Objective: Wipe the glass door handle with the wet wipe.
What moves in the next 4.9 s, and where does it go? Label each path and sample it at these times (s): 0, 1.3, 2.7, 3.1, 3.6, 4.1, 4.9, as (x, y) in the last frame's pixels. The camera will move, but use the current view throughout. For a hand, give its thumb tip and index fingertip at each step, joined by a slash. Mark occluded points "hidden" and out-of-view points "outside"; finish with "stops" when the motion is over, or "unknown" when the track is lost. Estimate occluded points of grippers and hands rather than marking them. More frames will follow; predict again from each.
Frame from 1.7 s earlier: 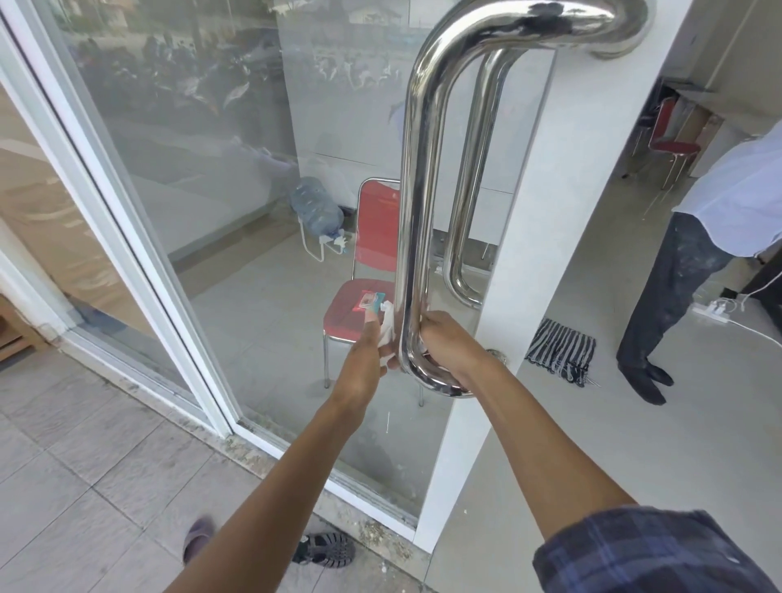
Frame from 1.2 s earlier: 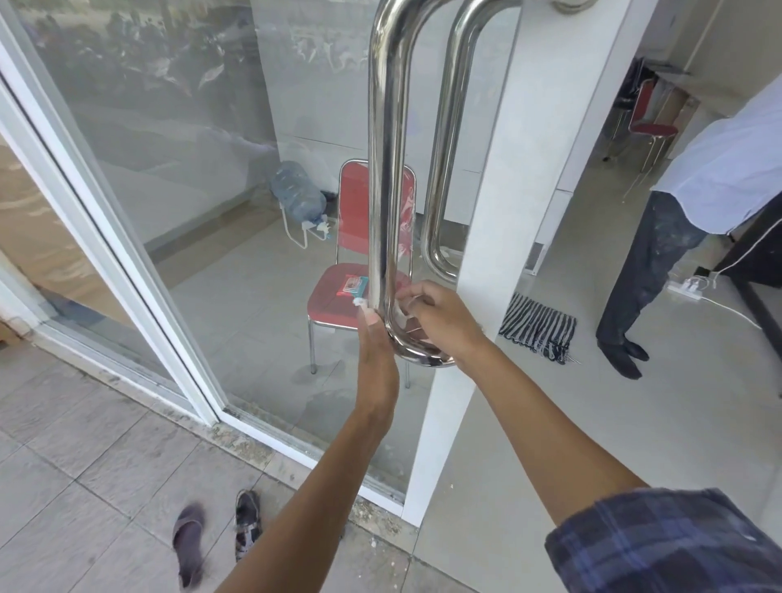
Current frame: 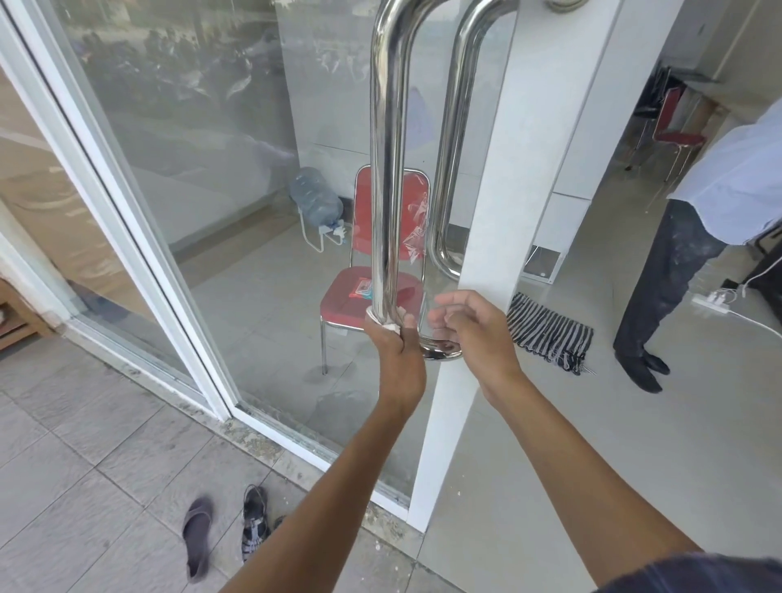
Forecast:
white wet wipe: (380, 322) hidden (429, 376) (421, 363) (451, 368) (463, 340) (418, 316)
left hand: (410, 310)/(392, 299) (375, 340)/(376, 320) (402, 359)/(405, 353) (390, 356)/(385, 349) (395, 357)/(390, 348) (409, 353)/(408, 349) (368, 328)/(377, 323)
right hand: (452, 323)/(434, 303) (421, 323)/(418, 337) (424, 372)/(421, 367) (418, 374)/(423, 359) (450, 378)/(448, 358) (474, 334)/(463, 320) (410, 316)/(396, 312)

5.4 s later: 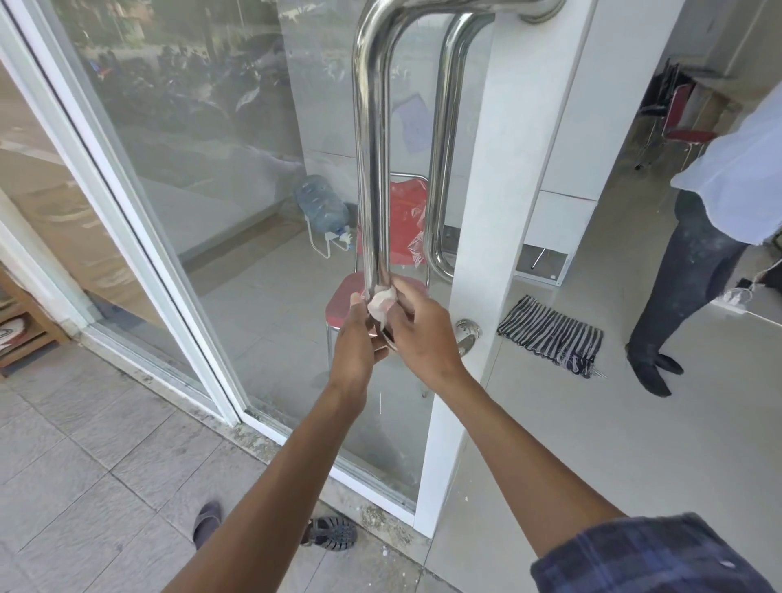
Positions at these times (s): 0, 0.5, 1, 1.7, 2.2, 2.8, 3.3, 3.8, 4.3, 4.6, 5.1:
white wet wipe: (381, 303) (376, 311) (382, 304) (383, 305) (371, 281) (393, 285) (392, 289) (379, 269) (368, 176) (369, 226) (357, 80)
left hand: (358, 297)/(397, 300) (353, 297)/(393, 299) (370, 309)/(388, 294) (332, 255)/(395, 285) (342, 202)/(408, 244) (353, 230)/(383, 264) (341, 242)/(393, 280) (317, 224)/(373, 237) (309, 198)/(369, 220) (309, 186)/(363, 196) (275, 125)/(326, 115)
right hand: (394, 306)/(378, 285) (377, 305)/(377, 286) (367, 306)/(377, 278) (424, 298)/(417, 266) (434, 288)/(424, 265) (402, 267)/(382, 252) (396, 263)/(362, 272) (379, 267)/(381, 247) (356, 162)/(375, 149) (357, 205)/(372, 200) (343, 42)/(363, 56)

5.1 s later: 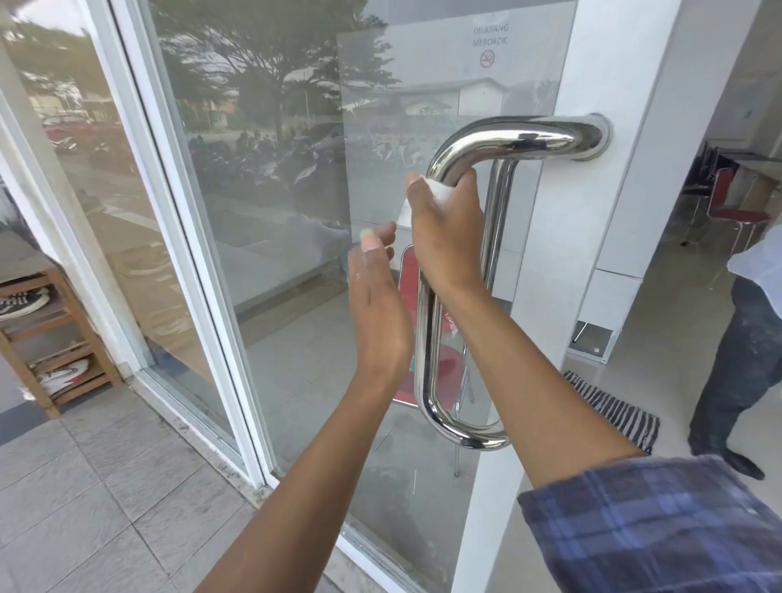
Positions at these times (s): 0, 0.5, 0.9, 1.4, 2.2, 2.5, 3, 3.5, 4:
white wet wipe: (424, 198) (435, 197) hidden hidden (552, 155) (565, 158) (559, 136) (538, 131) (511, 172)
left hand: (359, 238)/(397, 225) (410, 194)/(430, 172) (441, 93)/(491, 143) (574, 141)/(580, 117) (563, 170)/(535, 80) (533, 188)/(505, 97) (527, 186)/(503, 104) (493, 195)/(486, 109) (467, 169)/(482, 102)
right hand: (416, 172)/(430, 179) (441, 179)/(414, 183) (508, 220)/(495, 192) (585, 203)/(582, 179) (585, 144)/(581, 132) (603, 151)/(590, 127) (602, 122)/(583, 93) (564, 153)/(565, 116) (531, 168)/(534, 153)

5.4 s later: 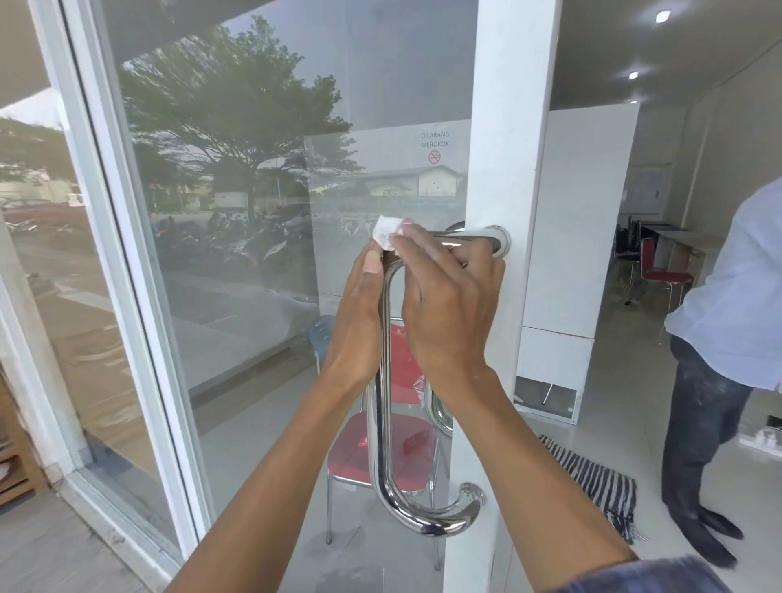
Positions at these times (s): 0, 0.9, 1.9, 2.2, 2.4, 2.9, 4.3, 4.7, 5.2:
white wet wipe: (389, 231) (368, 267) (379, 347) (379, 389) (378, 375) (385, 382) (364, 414) (363, 433) (382, 408)
left hand: (380, 252)/(406, 242) (355, 283)/(365, 256) (400, 342)/(399, 371) (405, 382)/(392, 391) (393, 388)/(387, 367) (388, 394)/(365, 336) (336, 374)/(340, 355) (328, 387)/(343, 370) (325, 400)/(353, 390)
right hand: (421, 248)/(403, 229) (374, 294)/(361, 282) (438, 330)/(421, 318) (413, 363)/(401, 354) (409, 374)/(388, 394) (378, 377)/(387, 376) (400, 360)/(351, 383) (400, 397)/(377, 440) (362, 404)/(385, 381)

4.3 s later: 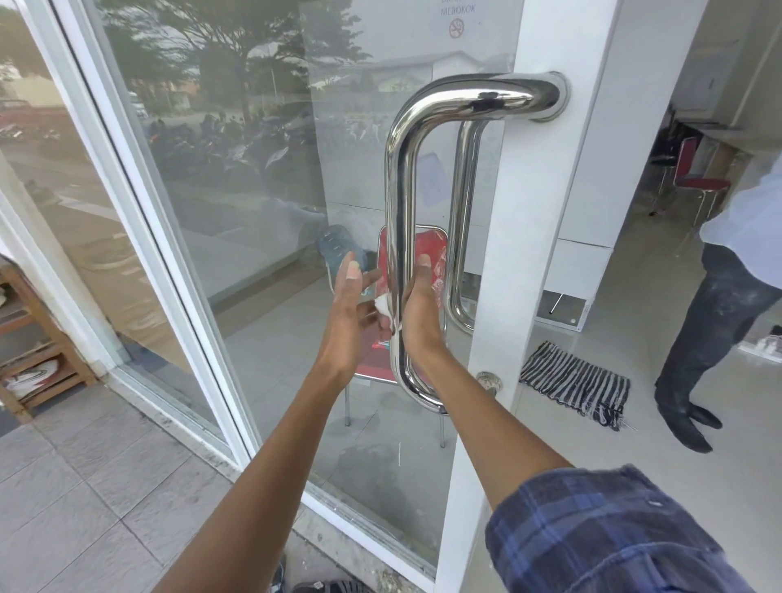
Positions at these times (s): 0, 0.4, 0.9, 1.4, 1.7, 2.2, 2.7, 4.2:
white wet wipe: (385, 306) (385, 323) (404, 299) (401, 351) (399, 337) (403, 383) (454, 404) (460, 401)
left hand: (356, 262)/(359, 245) (349, 274)/(363, 261) (346, 289)/(376, 275) (355, 299)/(395, 307) (354, 306)/(384, 293) (371, 344)/(399, 334) (388, 355)/(416, 348) (403, 378)/(411, 371)
right hand: (423, 250)/(371, 275) (422, 289)/(399, 329) (384, 295)/(407, 273) (383, 351)/(388, 345) (380, 329)/(392, 323) (392, 378)/(416, 352) (451, 406)/(461, 392) (471, 425)/(465, 416)

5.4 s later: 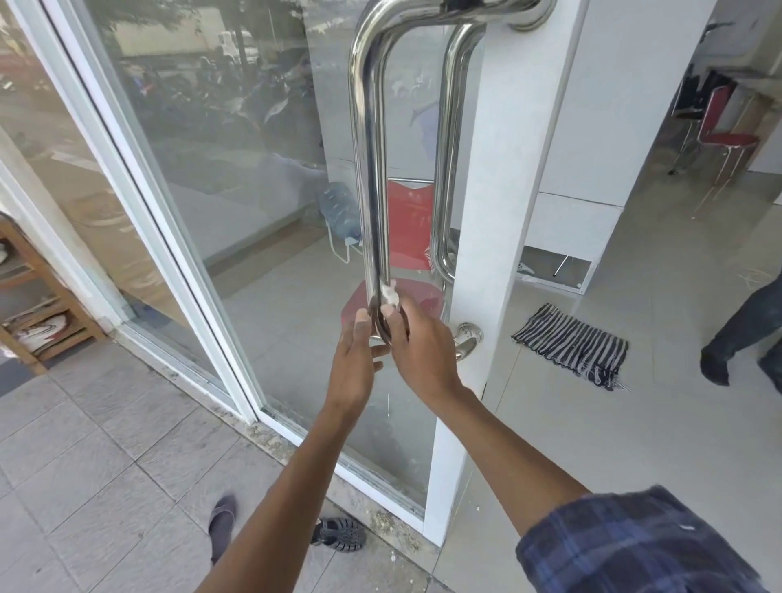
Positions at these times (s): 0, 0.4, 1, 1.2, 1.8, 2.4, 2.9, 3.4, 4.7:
white wet wipe: (390, 295) (404, 361) (466, 405) (505, 421) (574, 348) (562, 307) (521, 270) (486, 257) (381, 251)
left hand: (359, 309)/(381, 309) (390, 336)/(399, 351) (464, 402)/(467, 407) (506, 407)/(495, 425) (576, 347)/(579, 369) (572, 301)/(561, 321) (515, 263)/(521, 274) (475, 247)/(477, 265) (372, 239)/(373, 250)
right hand: (394, 306)/(390, 299) (422, 366)/(416, 356) (471, 407)/(477, 404) (522, 418)/(519, 425) (589, 352)/(576, 343) (579, 320)/(567, 325) (535, 271)/(527, 280) (488, 250)/(492, 258) (375, 249)/(368, 245)

